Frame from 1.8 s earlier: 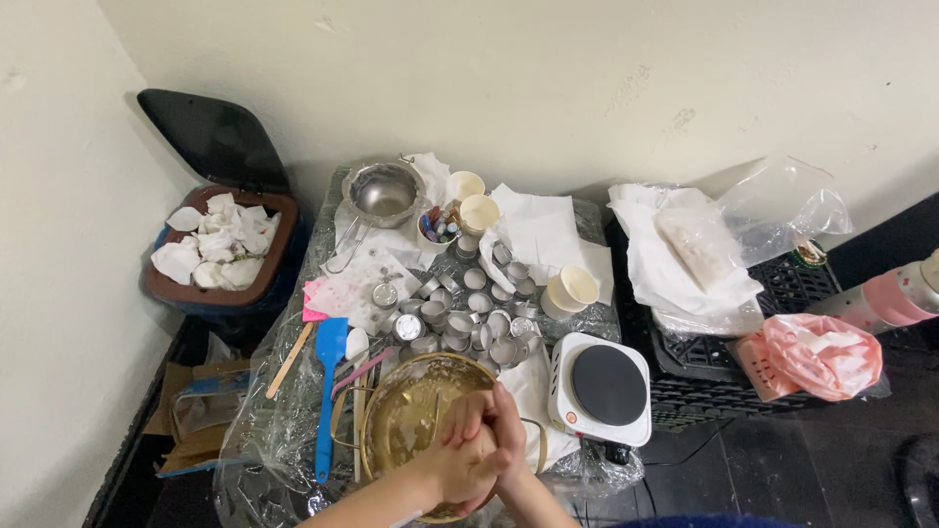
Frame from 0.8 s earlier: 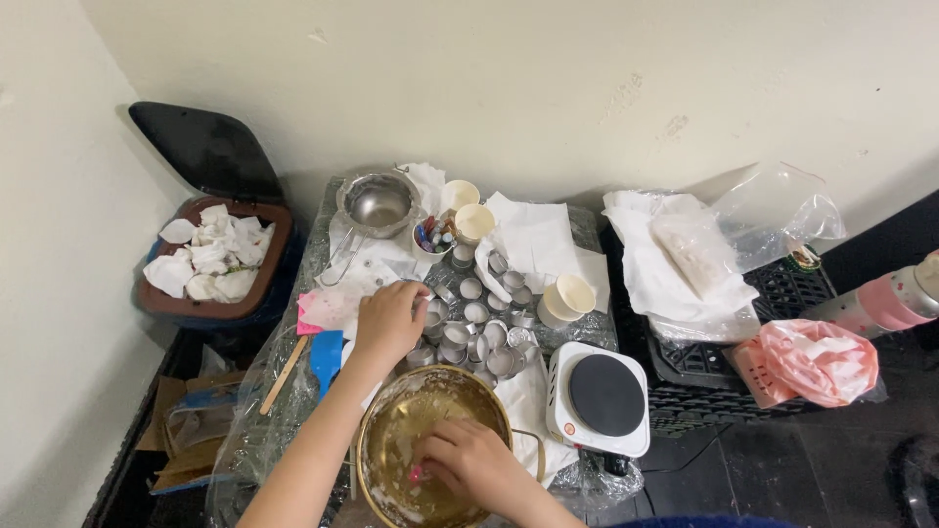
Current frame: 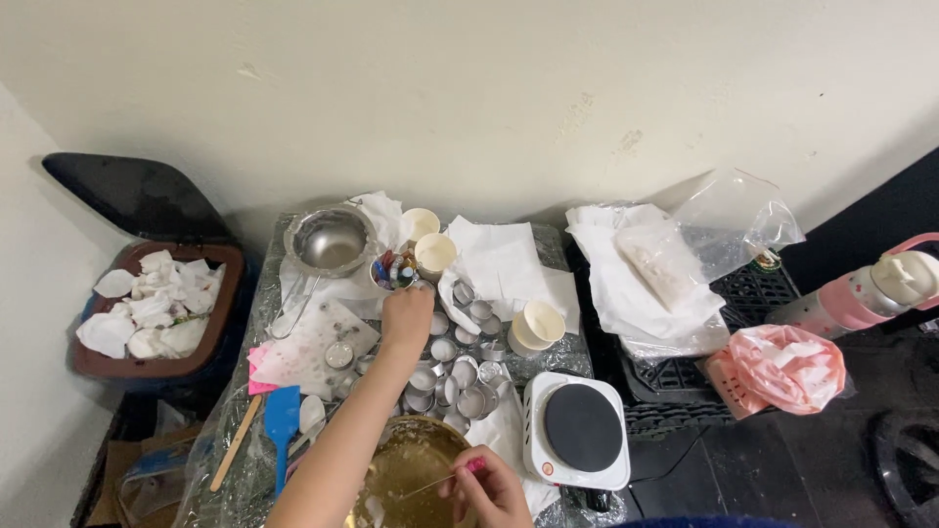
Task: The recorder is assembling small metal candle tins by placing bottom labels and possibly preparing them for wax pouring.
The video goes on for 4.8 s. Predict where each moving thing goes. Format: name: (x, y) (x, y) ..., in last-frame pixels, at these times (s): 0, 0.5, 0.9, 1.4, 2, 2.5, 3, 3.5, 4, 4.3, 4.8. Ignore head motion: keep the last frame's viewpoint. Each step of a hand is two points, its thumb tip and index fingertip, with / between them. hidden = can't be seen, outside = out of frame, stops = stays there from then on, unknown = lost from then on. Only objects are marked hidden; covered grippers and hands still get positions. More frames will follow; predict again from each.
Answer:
thin metal tool with pink handle: (455, 474) (467, 468) (454, 482) (460, 494) (468, 496) (458, 497) (460, 497) (459, 500) (465, 503) (454, 511) (452, 525)
small metal candle tin: hidden (409, 418) (400, 458) (417, 471) (405, 498) (402, 505) (377, 477) (394, 487) (392, 499) (401, 498) (415, 497)
left hand: (418, 303)/(420, 301) (388, 413)/(403, 400) (371, 462)/(399, 431) (397, 482)/(418, 439) (410, 518)/(353, 448) (410, 523)/(388, 495) (348, 484)/(388, 460) (381, 514)/(391, 466) (399, 519)/(380, 476) (407, 521)/(390, 469) (413, 527)/(404, 463)
right hand: (460, 472)/(455, 471) (467, 480)/(466, 447) (467, 496)/(459, 486) (472, 506)/(468, 497) (478, 507)/(478, 499) (471, 510)/(468, 499) (471, 511)/(469, 501) (471, 513)/(469, 504) (480, 513)/(479, 502) (468, 519)/(466, 511) outside/(458, 519)

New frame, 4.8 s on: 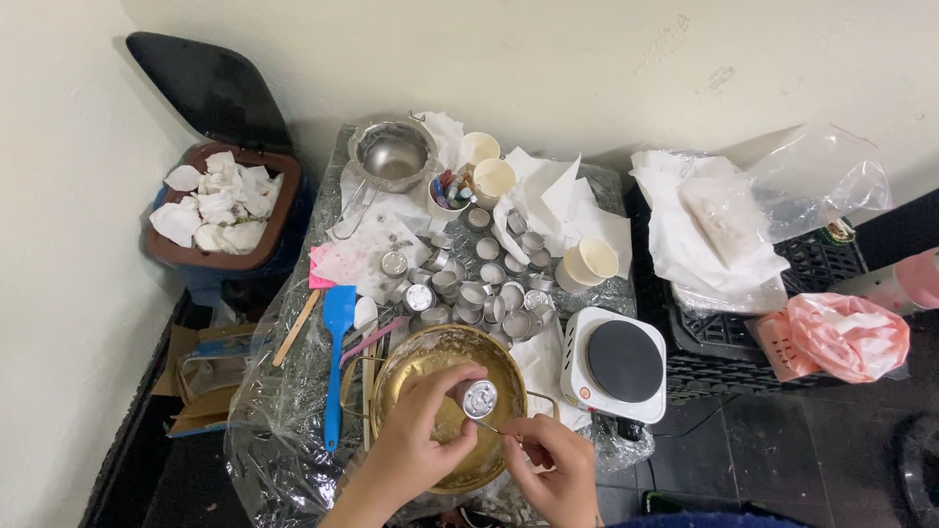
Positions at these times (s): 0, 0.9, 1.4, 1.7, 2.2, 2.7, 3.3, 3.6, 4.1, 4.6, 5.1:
thin metal tool with pink handle: (502, 433) (489, 405) (511, 391) (517, 398) (513, 402) (512, 405) (512, 405) (511, 406) (517, 398) stops
small metal candle tin: (487, 248) (502, 268) (510, 279) (496, 330) (481, 367) (476, 365) (483, 375) (485, 379) (469, 362) (470, 357) (484, 366)
left hand: (471, 424)/(471, 365) (490, 254)/(495, 251) (499, 306)/(510, 269) (485, 367)/(498, 316) (468, 388)/(492, 360) (475, 381)/(494, 355) (472, 393)/(499, 362) (474, 396)/(502, 365) (478, 380)/(481, 351) (451, 361)/(485, 335) (462, 373)/(491, 343)
right hand: (509, 441)/(509, 427) (505, 413)/(505, 405) (520, 403)/(518, 396) (527, 409)/(526, 400) (524, 412)/(523, 404) (521, 414)/(520, 408) (522, 416)/(521, 408) (519, 415)/(518, 406) (525, 409)/(525, 402) (523, 409)/(523, 400) (527, 404)/(528, 394)

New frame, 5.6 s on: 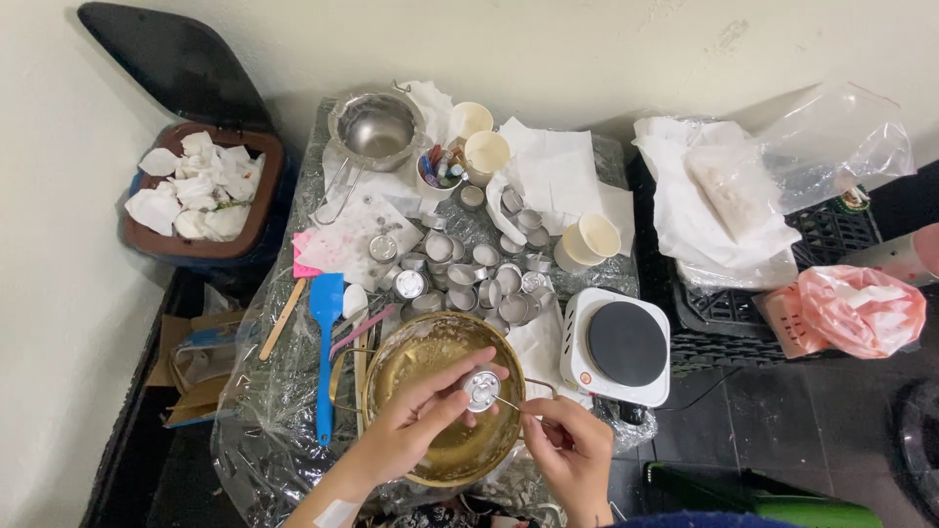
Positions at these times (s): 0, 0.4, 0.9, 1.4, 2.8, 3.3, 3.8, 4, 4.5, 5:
thin metal tool with pink handle: (516, 408) (517, 410) (506, 409) (510, 402) (497, 418) (488, 412) (543, 388) (549, 396) (542, 391) (524, 386)
small metal candle tin: (480, 389) (480, 388) (479, 387) (481, 390) (473, 387) (451, 335) hidden hidden hidden hidden
small metal candle tin: (528, 220) (528, 220) (528, 220) (528, 220) (528, 220) (528, 220) (528, 220) (528, 220) (537, 219) (492, 361)
left hand: (467, 397)/(488, 350) (468, 398)/(489, 351) (469, 399)/(490, 355) (468, 401)/(491, 358) (455, 382)/(482, 354) (454, 347)/(476, 325) (442, 257)/(432, 233) (486, 238)/(488, 221) (532, 232)/(526, 226) (491, 385)/(489, 335)
right hand: (528, 416)/(530, 407) (528, 421)/(527, 412) (516, 417)/(518, 408) (516, 414)/(516, 404) (503, 423)/(503, 416) (496, 422)/(494, 415) (550, 410)/(547, 397) (561, 403)/(559, 399) (550, 402)/(555, 393) (528, 397)/(524, 390)

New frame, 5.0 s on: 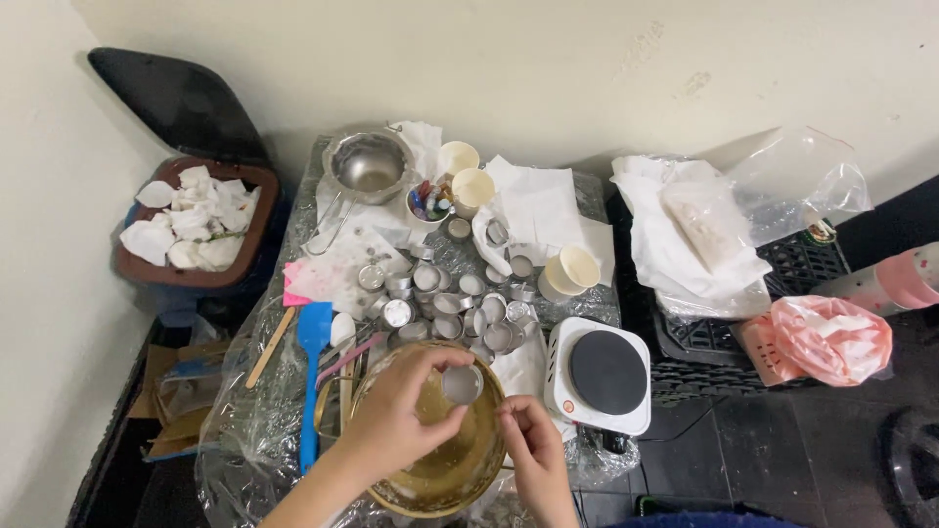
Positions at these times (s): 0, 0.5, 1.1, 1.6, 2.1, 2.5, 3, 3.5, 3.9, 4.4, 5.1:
thin metal tool with pink handle: (499, 412) (478, 420) (475, 411) (470, 429) (469, 418) (481, 418) (496, 417) (499, 447) (479, 429) (496, 456) (484, 455)
small metal candle tin: (461, 384) (451, 431) (419, 429) (435, 426) (433, 424) (446, 420) (464, 418) (447, 422) (439, 420) (437, 428) (433, 442)
left hand: (462, 409)/(461, 361) (449, 458)/(451, 399) (433, 445)/(410, 388) (440, 447)/(437, 396) (431, 445)/(427, 402) (431, 441)/(413, 426) (421, 422)/(423, 407) (442, 442)/(447, 398) (428, 428)/(446, 393) (427, 422)/(455, 414) (446, 446)/(444, 430)
right hand: (502, 422)/(499, 416) (470, 419)/(478, 411) (465, 423)/(477, 413) (453, 434)/(451, 414) (446, 443)/(454, 417) (454, 438)/(457, 414) (475, 428)/(481, 404) (469, 438)/(475, 421) (485, 437)/(481, 418) (476, 441)/(471, 428) (469, 448)/(465, 433)

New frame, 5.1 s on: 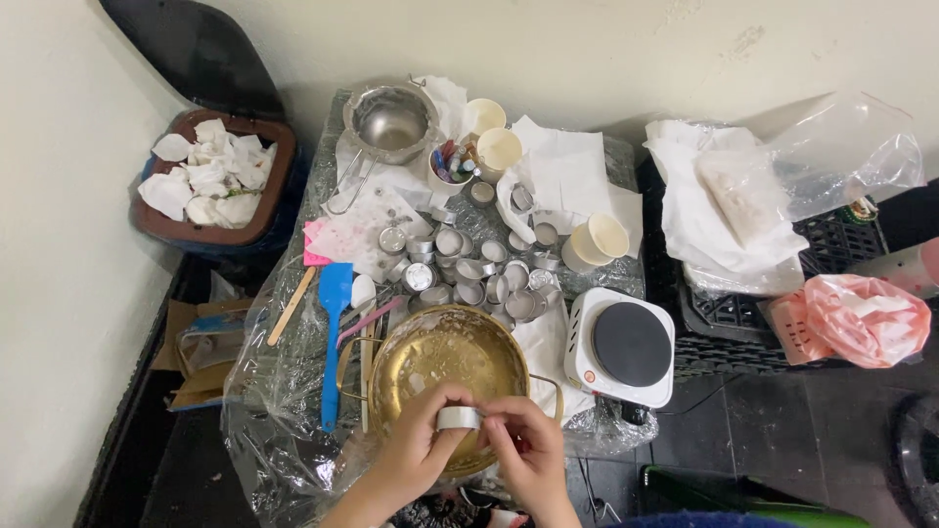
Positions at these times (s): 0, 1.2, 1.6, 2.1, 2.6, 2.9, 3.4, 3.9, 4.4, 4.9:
thin metal tool with pink handle: (506, 431) (504, 437) (504, 437) (505, 440) (504, 438) (505, 436) (505, 440) (507, 441) (506, 427) (529, 372)
small metal candle tin: (459, 418) (456, 421) (458, 422) (457, 425) (464, 423) (466, 418) (463, 428) (462, 426) (464, 416) (452, 382)
left hand: (470, 422)/(467, 405) (462, 432)/(460, 406) (466, 433)/(465, 409) (468, 433)/(464, 415) (472, 430)/(471, 413) (473, 429)/(477, 406) (473, 438)/(472, 416) (473, 439)/(472, 417) (471, 429)/(475, 407) (454, 386)/(466, 367)
right hand: (490, 423)/(487, 409) (490, 425)/(484, 412) (490, 428)/(484, 417) (489, 434)/(482, 420) (495, 434)/(488, 429) (494, 431)/(487, 423) (492, 426)/(487, 418) (493, 435)/(490, 428) (493, 422)/(487, 416) (535, 378)/(528, 365)

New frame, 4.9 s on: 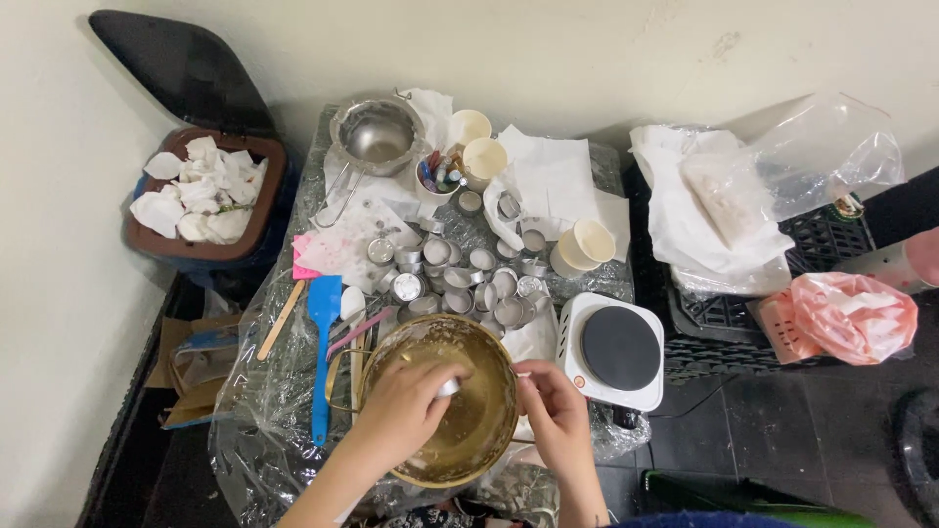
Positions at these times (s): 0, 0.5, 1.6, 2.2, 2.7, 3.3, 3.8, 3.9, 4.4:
thin metal tool with pink handle: (522, 375) (545, 230) (503, 391) (482, 434) (475, 451) (474, 451) hidden hidden hidden
small metal candle tin: (446, 387) (448, 315) hidden hidden hidden hidden hidden hidden hidden
small metal candle tin: hidden hidden (468, 369) (470, 377) (463, 395) stops
left hand: (448, 391)/(460, 372) (457, 329)/(445, 294) (463, 401)/(461, 345) (472, 401)/(444, 367) (481, 417)/(452, 363) (484, 424)/(467, 362) (475, 414)/(453, 365) (475, 414)/(455, 362) (477, 420)/(463, 369)
right hand: (529, 381)/(521, 369) (538, 270)/(544, 263) (482, 394)/(522, 401) (494, 390)/(518, 399) (497, 388)/(519, 405) (499, 388)/(518, 405) (510, 395)/(506, 382) (497, 404)/(493, 392) (498, 407)/(502, 395)

